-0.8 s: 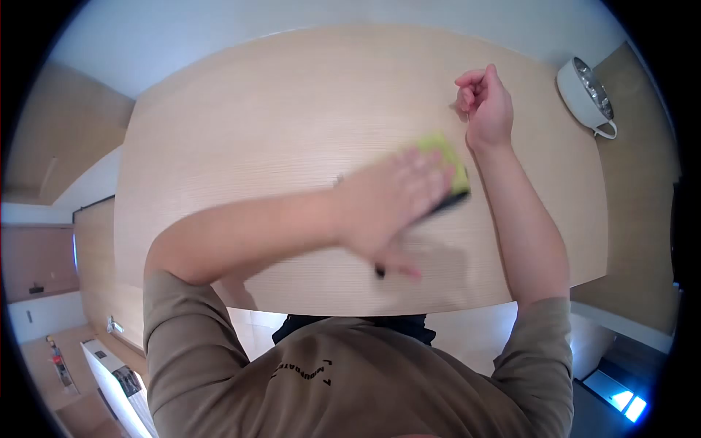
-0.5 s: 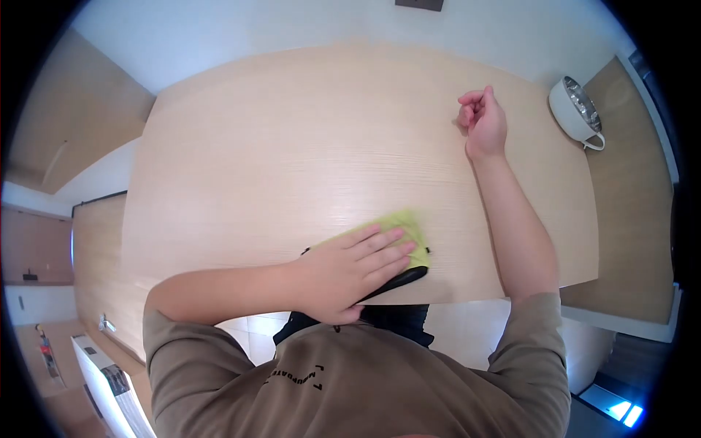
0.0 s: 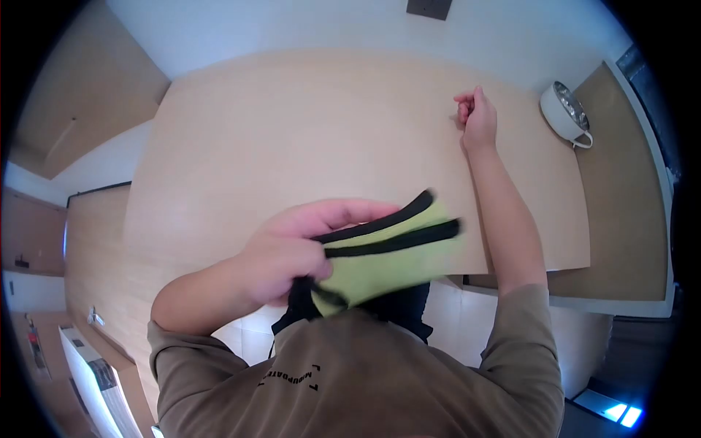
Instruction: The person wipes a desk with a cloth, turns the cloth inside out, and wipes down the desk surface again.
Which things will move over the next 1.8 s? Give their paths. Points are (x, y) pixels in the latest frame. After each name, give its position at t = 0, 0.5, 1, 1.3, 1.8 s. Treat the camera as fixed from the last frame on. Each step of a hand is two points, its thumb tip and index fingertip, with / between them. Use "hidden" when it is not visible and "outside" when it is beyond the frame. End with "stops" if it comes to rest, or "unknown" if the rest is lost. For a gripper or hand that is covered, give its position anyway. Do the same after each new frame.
yellow-green cloth with black trim: (383, 254) (539, 352) (438, 305) (392, 242) (413, 238)
left hand: (321, 277)/(393, 214) (313, 376)/(462, 335) (316, 347)/(398, 189) (331, 248)/(384, 177) (365, 261)/(377, 202)
right hand: (478, 87)/(457, 98) (484, 87)/(461, 97) (482, 94)/(454, 109) (475, 207)/(454, 195) (448, 231)/(452, 222)

